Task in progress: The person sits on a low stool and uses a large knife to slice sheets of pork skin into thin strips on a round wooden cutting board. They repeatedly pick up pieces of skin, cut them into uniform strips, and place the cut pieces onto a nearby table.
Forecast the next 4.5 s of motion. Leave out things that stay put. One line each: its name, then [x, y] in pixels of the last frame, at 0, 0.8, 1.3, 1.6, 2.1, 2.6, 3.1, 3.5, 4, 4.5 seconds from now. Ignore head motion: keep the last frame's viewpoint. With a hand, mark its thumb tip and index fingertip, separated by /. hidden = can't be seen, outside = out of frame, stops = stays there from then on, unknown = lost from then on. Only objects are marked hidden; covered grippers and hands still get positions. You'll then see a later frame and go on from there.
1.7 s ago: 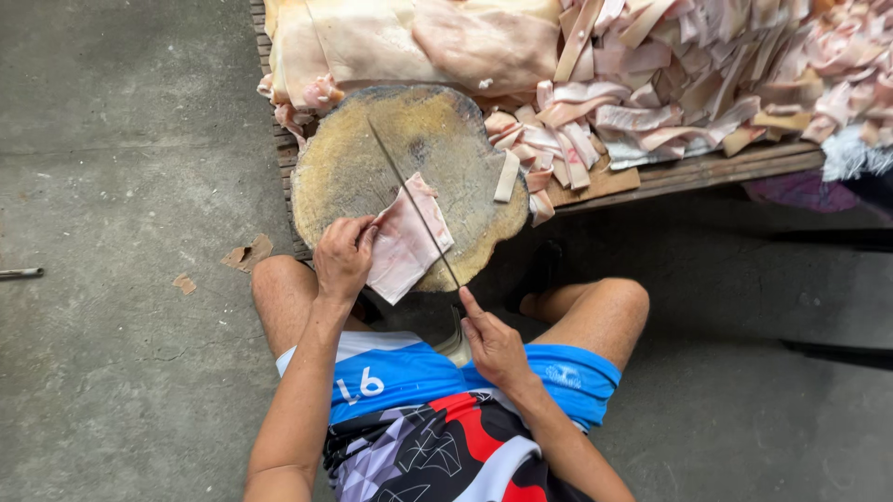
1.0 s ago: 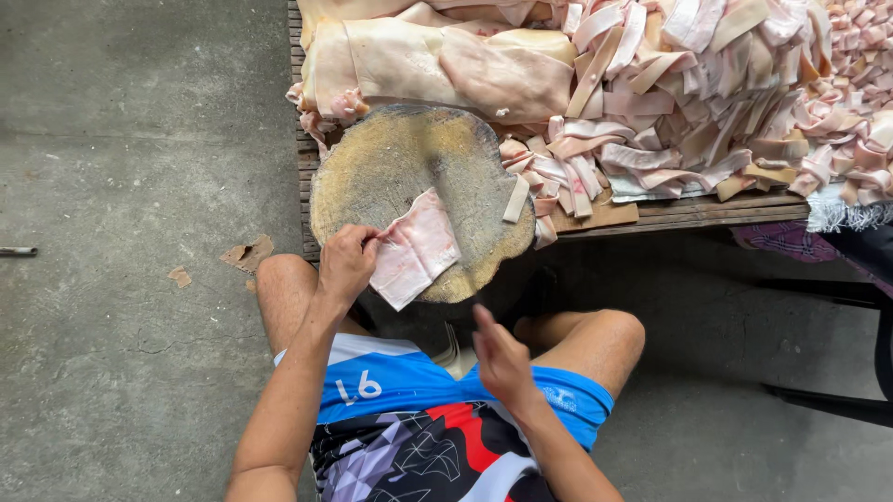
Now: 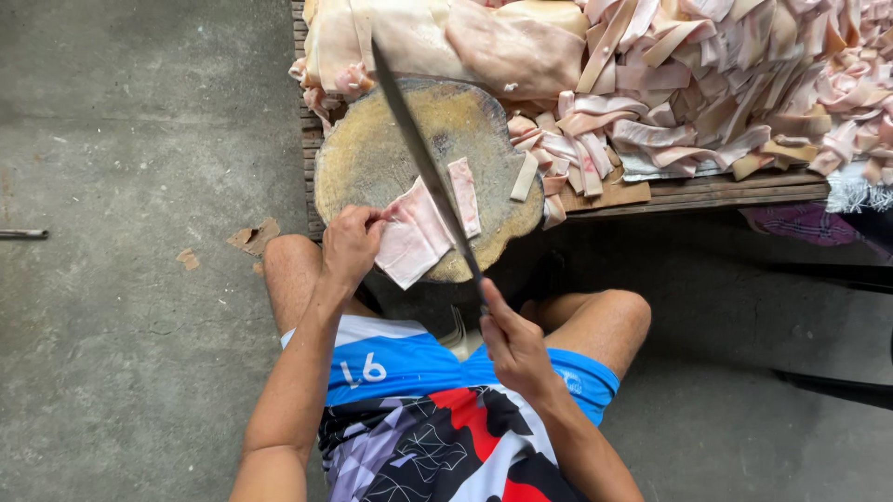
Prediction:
large knife: [437, 188] [458, 196] [447, 209] [458, 218] [458, 219] [457, 222] [457, 222] [456, 220] [451, 195] [455, 165]
small piece of pork skin: [413, 234] [399, 240] [407, 235] [413, 244] [398, 235] [393, 234] [405, 235] [418, 230] [418, 237] [424, 232]
left hand: [383, 221]/[382, 216] [379, 234]/[369, 221] [384, 225]/[376, 216] [422, 210]/[409, 207] [365, 217]/[368, 210] [364, 205]/[364, 209] [395, 215]/[401, 207] [384, 220]/[384, 204] [385, 228]/[392, 218] [384, 234]/[391, 221]
right hand: [487, 325]/[488, 285] [487, 314]/[491, 277] [477, 308]/[481, 274] [483, 303]/[496, 266] [481, 305]/[490, 268] [483, 304]/[486, 274] [485, 304]/[483, 275] [487, 297]/[481, 274] [477, 318]/[489, 280] [492, 324]/[504, 287]

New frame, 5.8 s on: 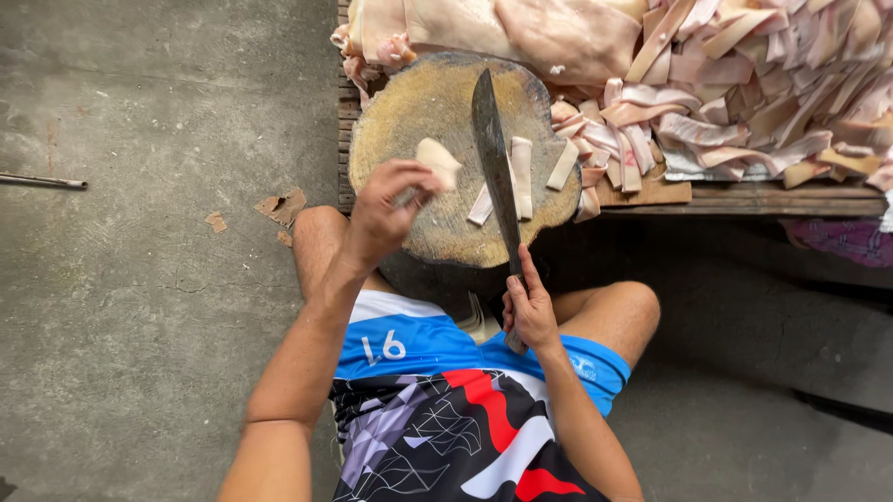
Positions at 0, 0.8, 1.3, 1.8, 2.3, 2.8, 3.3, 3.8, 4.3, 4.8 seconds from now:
large knife: [500, 188] [437, 189] [444, 198] [541, 153] [506, 164] [539, 189] [537, 192] [468, 207] [431, 248] [434, 260]
small piece of pork skin: [437, 165] [434, 216] [444, 211] [444, 211] [444, 211] [498, 167] [456, 199] [416, 207] [387, 205] [377, 200]
left hand: [431, 200]/[434, 190] [410, 197]/[409, 191] [387, 216]/[386, 214] [369, 213]/[368, 208] [450, 201]/[430, 184] [487, 181]/[473, 180] [442, 191]/[451, 193] [401, 198]/[403, 199] [383, 206]/[358, 199] [376, 207]/[365, 193]
right hand: [510, 283]/[524, 247] [464, 298]/[466, 261] [471, 301]/[475, 268] [508, 320]/[543, 304] [504, 280]/[520, 244] [528, 291]/[547, 257] [531, 300]/[550, 263] [502, 324]/[506, 282] [497, 355]/[491, 314] [506, 367]/[496, 328]

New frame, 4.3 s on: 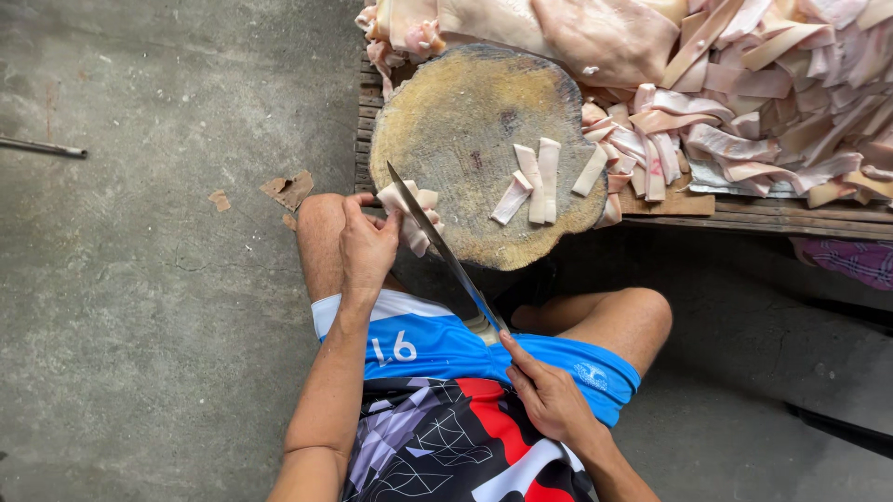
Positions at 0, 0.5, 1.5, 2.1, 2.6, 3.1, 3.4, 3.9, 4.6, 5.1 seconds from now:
large knife: [446, 257] [448, 268] [414, 203] [434, 240] [595, 194] [641, 220] [632, 215] [616, 209] [663, 222] [632, 216]
small piece of pork skin: [412, 216] [403, 212] [415, 195] [423, 203] [466, 213] [498, 220] [548, 220] [537, 220] hidden hidden
left hand: [398, 209]/[372, 199] [392, 209]/[381, 194] [403, 211]/[401, 200] [403, 209]/[402, 203] [530, 187]/[458, 148] [520, 185]/[518, 178] [495, 224]/[483, 198] [485, 238]/[493, 216] [616, 111]/[646, 46] [581, 11]/[585, 15]
right hand: [510, 374]/[506, 330] [518, 386]/[510, 344] [463, 308]/[461, 268] [486, 345]/[483, 306] [565, 321]/[599, 289] [589, 316]/[622, 292] [585, 314]/[617, 289] [571, 317]/[603, 290] [601, 309]/[640, 290] [590, 301]/[620, 274]

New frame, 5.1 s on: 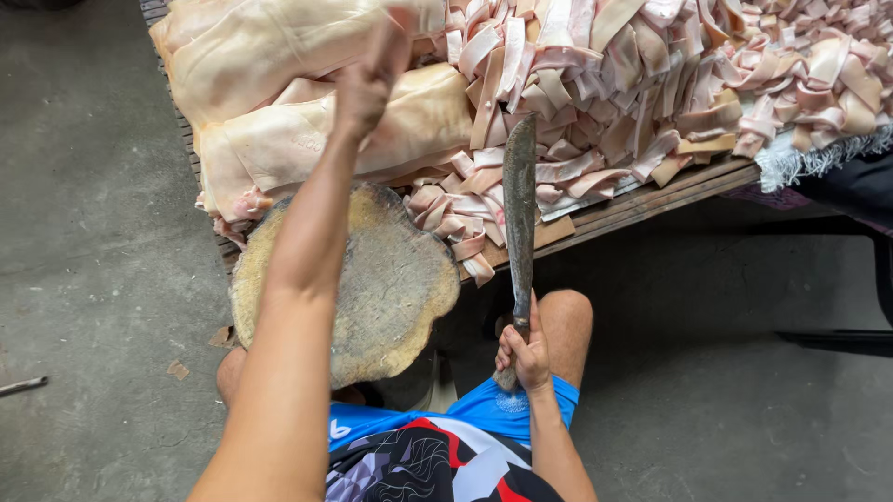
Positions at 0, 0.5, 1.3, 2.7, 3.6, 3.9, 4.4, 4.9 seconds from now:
large knife: [520, 234] [488, 246] [399, 264] [407, 226] [379, 274] [386, 243] [377, 272] [464, 233]
long sheet of pork skin: [392, 42] [340, 273] [339, 308] [356, 289] [355, 287] [348, 268] [342, 284] [349, 273]
left hand: [388, 73]/[395, 73] [321, 289]/[308, 275] [297, 352]/[283, 316] [291, 327]/[287, 314] [300, 320]/[298, 309] [295, 309]/[289, 298] [283, 304]/[282, 294] [295, 291]/[292, 277]
right hand: [508, 332]/[531, 292] [503, 345]/[512, 302] [453, 370]/[452, 333] [465, 376]/[469, 350] [438, 368]/[429, 340] [443, 340]/[439, 304] [431, 363]/[422, 335] [461, 403]/[457, 395]

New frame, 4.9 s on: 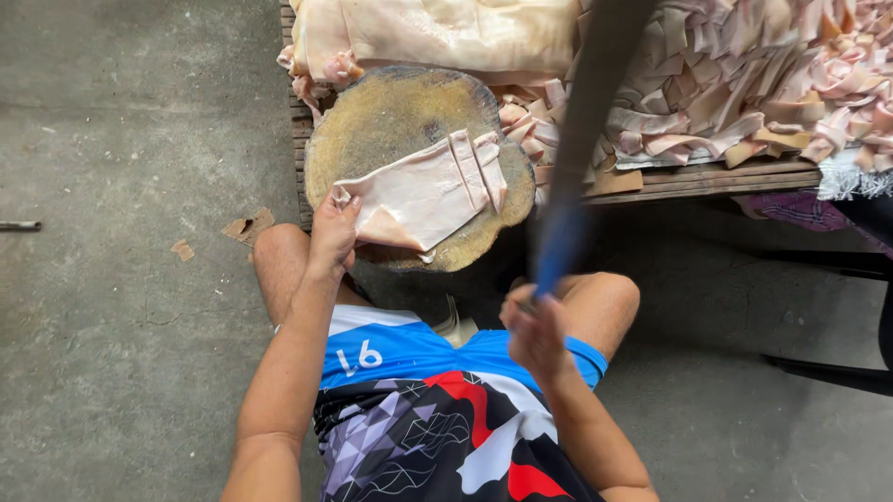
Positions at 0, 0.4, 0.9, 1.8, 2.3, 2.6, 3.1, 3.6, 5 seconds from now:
large knife: [579, 146] [494, 170] [433, 198] [438, 194] [587, 143] [456, 182] [464, 158] [448, 158] [519, 187]
long sheet of pork skin: [416, 198] [405, 208] [409, 206] [422, 216] [411, 214] [405, 213] [405, 219] [404, 220] [422, 196]
left hand: [362, 200]/[363, 186] [364, 199]/[365, 182] [371, 216]/[364, 178] [384, 206]/[384, 193] [365, 210]/[364, 198] [364, 216]/[365, 207] [367, 209]/[368, 200] [376, 203]/[373, 189] [467, 201]/[389, 175]
right hand: [522, 314]/[529, 297] [508, 283]/[517, 245] [460, 304]/[461, 267] [474, 296]/[475, 260] [532, 326]/[528, 304] [494, 285]/[495, 253] [489, 321]/[486, 311] [490, 294]/[494, 254] [511, 297]/[523, 265]

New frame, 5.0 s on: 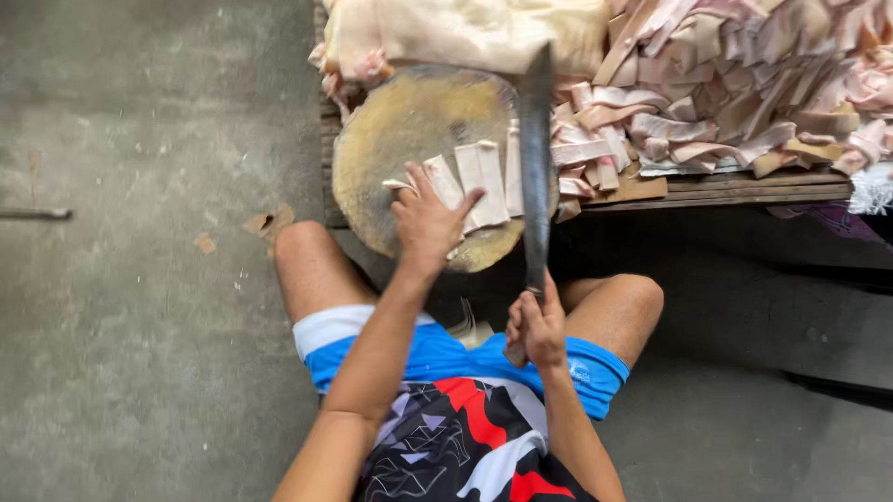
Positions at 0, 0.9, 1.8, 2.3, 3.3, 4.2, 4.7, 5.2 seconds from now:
large knife: [536, 181] [622, 186] [616, 212] [633, 216] [647, 140] [656, 125] [657, 84] [672, 95]
long sheet of pork skin: [438, 188] [506, 153] hidden hidden hidden hidden hidden hidden
honing steel rod: hidden hidden hidden hidden [514, 182] [503, 115] [493, 96] [505, 71]
left hand: [483, 194]/[405, 166] [499, 168]/[491, 155] [555, 139]/[551, 141] [559, 100]/[544, 105] [514, 220]/[507, 227] [497, 183]/[475, 194] [484, 172]/[456, 181] [490, 148]/[467, 156]
right hand: [525, 292]/[537, 260] [593, 275]/[598, 254] [595, 290]/[599, 275] [617, 298]/[621, 280] [638, 232]/[644, 245] [717, 179]/[723, 177] [697, 154]/[699, 147] [716, 151]/[721, 148]

